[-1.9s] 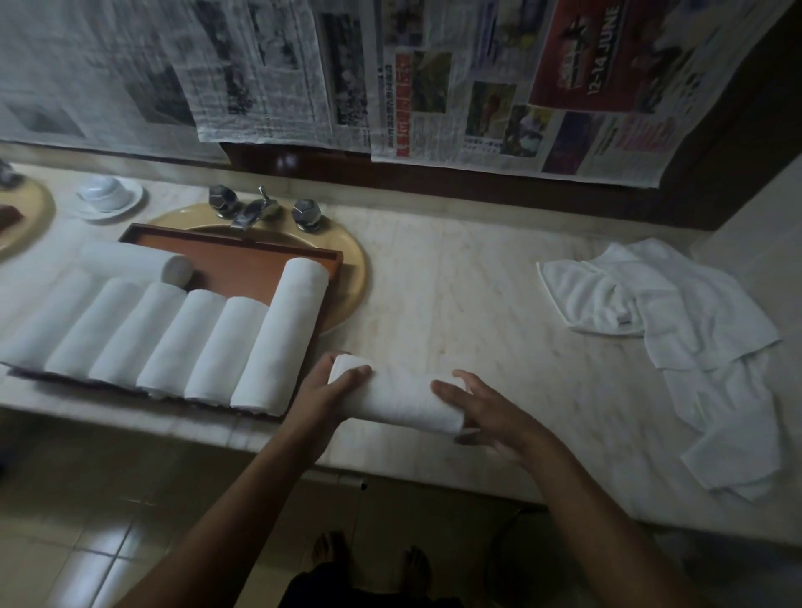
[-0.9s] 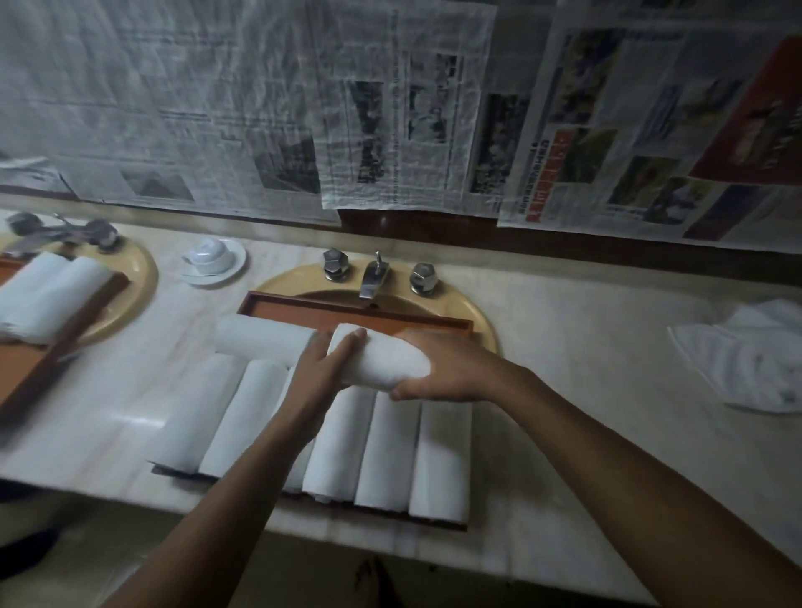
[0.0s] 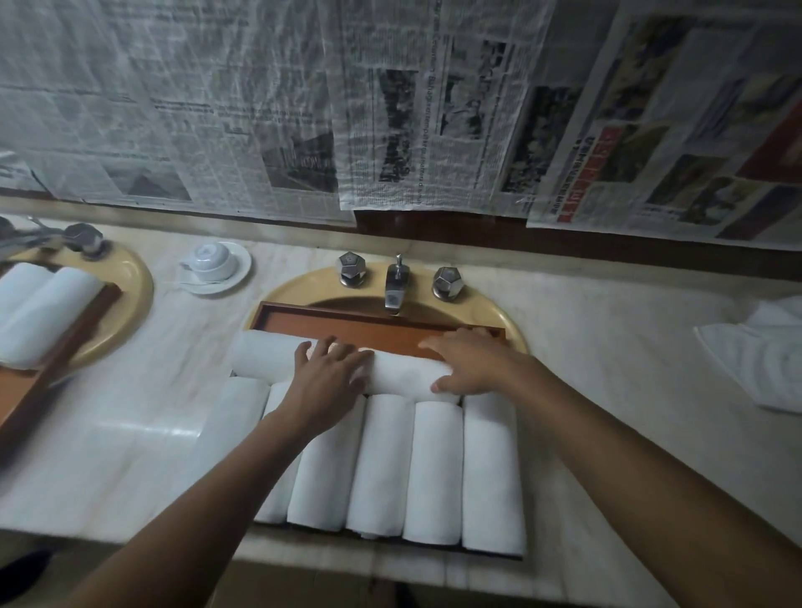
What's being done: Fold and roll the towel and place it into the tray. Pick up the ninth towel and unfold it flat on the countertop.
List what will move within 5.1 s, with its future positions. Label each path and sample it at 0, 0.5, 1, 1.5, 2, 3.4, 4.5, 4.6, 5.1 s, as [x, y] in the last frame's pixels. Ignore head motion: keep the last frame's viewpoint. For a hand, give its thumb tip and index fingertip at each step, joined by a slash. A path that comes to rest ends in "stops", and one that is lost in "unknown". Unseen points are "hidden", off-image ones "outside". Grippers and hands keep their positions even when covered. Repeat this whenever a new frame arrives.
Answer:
white hand towel: [769, 351] [769, 351] [769, 351] [769, 351] [769, 351] [612, 385] [558, 450] [571, 480] [615, 537]
left hand: [360, 378]/[367, 354] [360, 378]/[365, 353] [391, 370]/[386, 347] [573, 389]/[579, 378] [779, 422]/outside outside [740, 433]/[721, 426] [775, 474]/[750, 461] outside
right hand: [433, 386]/[422, 341] [442, 387]/[431, 348] [485, 384]/[483, 354] [673, 430]/[670, 404] outside outside [742, 538]/[719, 500] [769, 576]/[741, 538] outside

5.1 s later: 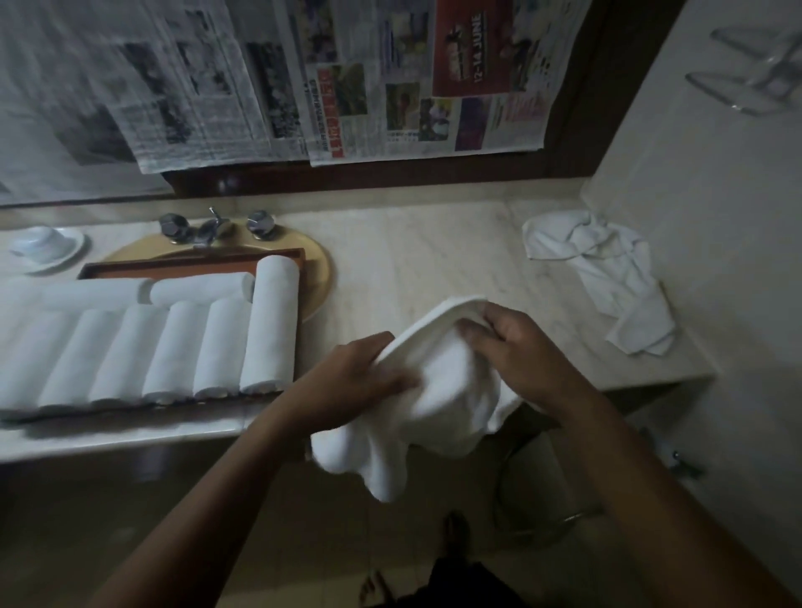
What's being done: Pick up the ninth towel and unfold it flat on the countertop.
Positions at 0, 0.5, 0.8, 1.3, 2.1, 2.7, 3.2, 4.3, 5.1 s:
white hand towel: [424, 395] [415, 386] [419, 376] [424, 389] [442, 361] [439, 320] [425, 294] [419, 282] [427, 295]
left hand: [419, 373]/[400, 372] [348, 353]/[326, 350] [324, 336]/[314, 337] [313, 341]/[311, 341] [349, 291]/[348, 292] [351, 196]/[349, 198] [351, 203]/[349, 203] [392, 257]/[386, 240] [420, 325]/[409, 302]
right hand: [461, 322]/[449, 326] [522, 303]/[520, 319] [534, 301]/[528, 304] [531, 309]/[528, 318] [517, 274]/[523, 282] [492, 189]/[496, 195] [467, 198]/[471, 200] [437, 258]/[438, 244] [445, 332]/[441, 310]

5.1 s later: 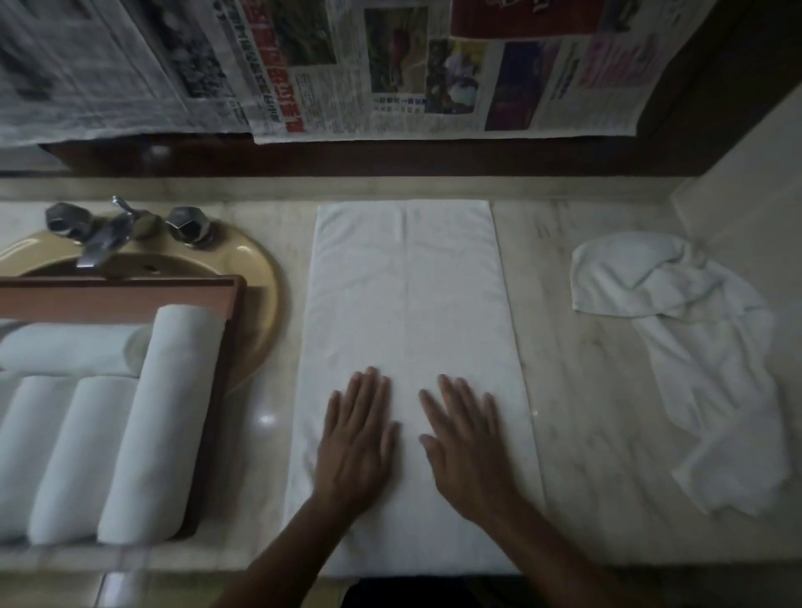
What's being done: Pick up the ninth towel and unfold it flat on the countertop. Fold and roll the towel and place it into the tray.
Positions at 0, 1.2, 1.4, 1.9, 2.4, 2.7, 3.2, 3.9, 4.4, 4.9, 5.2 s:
white hand towel: [409, 376] [406, 397] [406, 397] [408, 390] [418, 377] [425, 374] [398, 373] [372, 359] stops
left hand: [391, 423]/[381, 381] [395, 501]/[386, 455] [434, 454]/[425, 418] [520, 370]/[496, 343] [540, 361]/[508, 348] [517, 365]/[514, 362] [408, 335]/[404, 342] [323, 356]/[320, 365] [328, 355]/[321, 362] [330, 354]/[323, 361] [342, 368]/[335, 375]
right hand: [428, 434]/[428, 393] [444, 458]/[453, 420] [482, 378]/[487, 357] [494, 237]/[498, 232] [502, 212]/[505, 218] [508, 200]/[501, 202] [400, 198]/[394, 196] [342, 223]/[349, 228] [346, 223]/[353, 217] [348, 270]/[344, 240] [341, 272]/[335, 247]

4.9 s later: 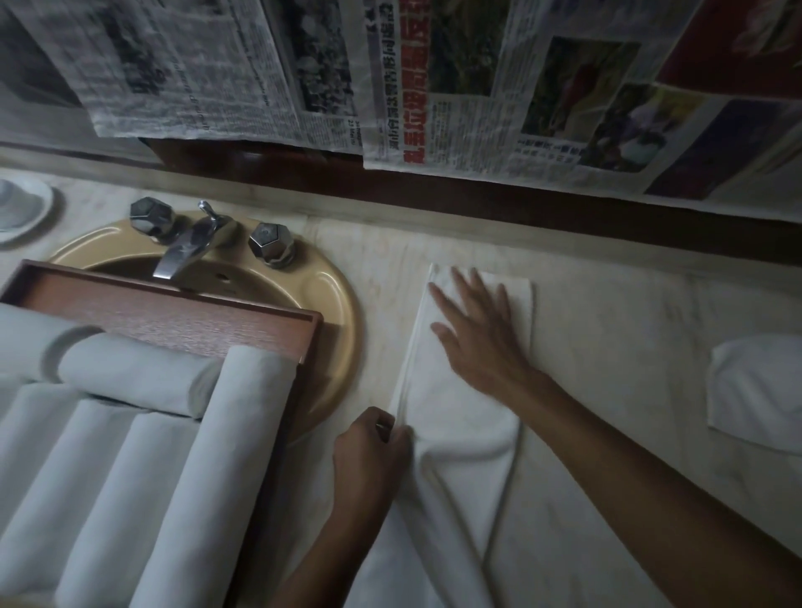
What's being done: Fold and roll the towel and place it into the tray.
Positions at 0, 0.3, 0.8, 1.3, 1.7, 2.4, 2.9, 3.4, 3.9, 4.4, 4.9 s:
white hand towel: [454, 439] [452, 435] [446, 426] [447, 421] [449, 423] [442, 437] [435, 446] [436, 463] [429, 476] [433, 484] [431, 493]
left hand: [406, 426]/[398, 434] [423, 454]/[416, 465] [401, 408]/[386, 419] [409, 336]/[405, 342] [395, 434]/[390, 442] [402, 478]/[380, 476] [374, 505]/[355, 518] [375, 508]/[359, 517] [349, 566]/[333, 583] outside outside
right hand: [438, 325]/[437, 287] [429, 323]/[424, 291] [516, 282]/[538, 273] [490, 282]/[506, 268] [434, 319]/[423, 290] [415, 374]/[406, 341] [413, 371]/[417, 329] [402, 414]/[406, 364] [407, 410]/[405, 359] [384, 475]/[386, 411] [388, 472]/[387, 408]

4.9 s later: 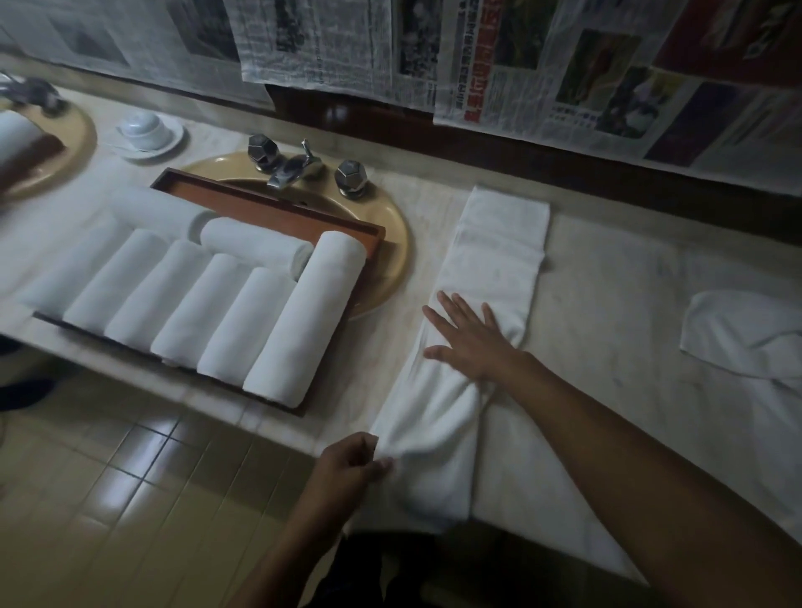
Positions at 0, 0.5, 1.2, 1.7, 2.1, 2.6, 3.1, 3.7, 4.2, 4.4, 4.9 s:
white hand towel: [457, 357] [459, 356] [454, 369] [465, 365] [468, 362] [473, 348] [473, 337] [475, 335] [473, 345] [473, 353] [472, 360]
left hand: [390, 466]/[384, 470] [373, 447]/[366, 455] [379, 449]/[367, 452] [397, 440]/[382, 417] [409, 414]/[414, 374] [444, 401]/[452, 359] [472, 319]/[474, 291] [416, 378]/[415, 342] [374, 494]/[415, 467] [365, 488]/[410, 477] [383, 469]/[393, 471]
right hand: [425, 346]/[427, 305] [446, 364]/[462, 337] [463, 493]/[484, 482] [476, 469]/[506, 449] [491, 431]/[517, 400] [483, 394]/[500, 361] [492, 313]/[501, 290] [492, 397]/[502, 371] [462, 516]/[463, 473] [482, 522]/[467, 490] [485, 503]/[476, 496]

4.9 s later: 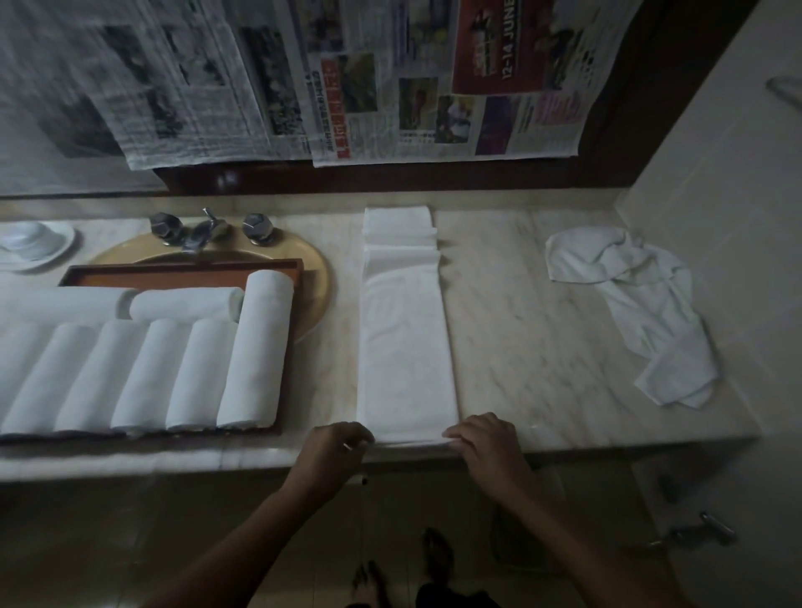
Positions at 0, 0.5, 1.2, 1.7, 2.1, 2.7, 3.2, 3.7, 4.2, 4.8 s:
left hand: [364, 445]/[373, 443] [363, 434]/[372, 426] [347, 485]/[371, 458] [366, 438]/[377, 426] [364, 427]/[363, 419] [361, 450]/[380, 429] [364, 436]/[373, 422] [362, 409]/[359, 408] [362, 458]/[384, 399] [374, 430]/[378, 420]
right hand: [453, 438]/[445, 437] [452, 440]/[432, 430] [450, 469]/[424, 446] [452, 436]/[430, 427] [445, 421]/[432, 417] [451, 440]/[431, 419] [452, 425]/[442, 420] [438, 447]/[421, 416] [436, 432]/[423, 406] [446, 433]/[429, 423]

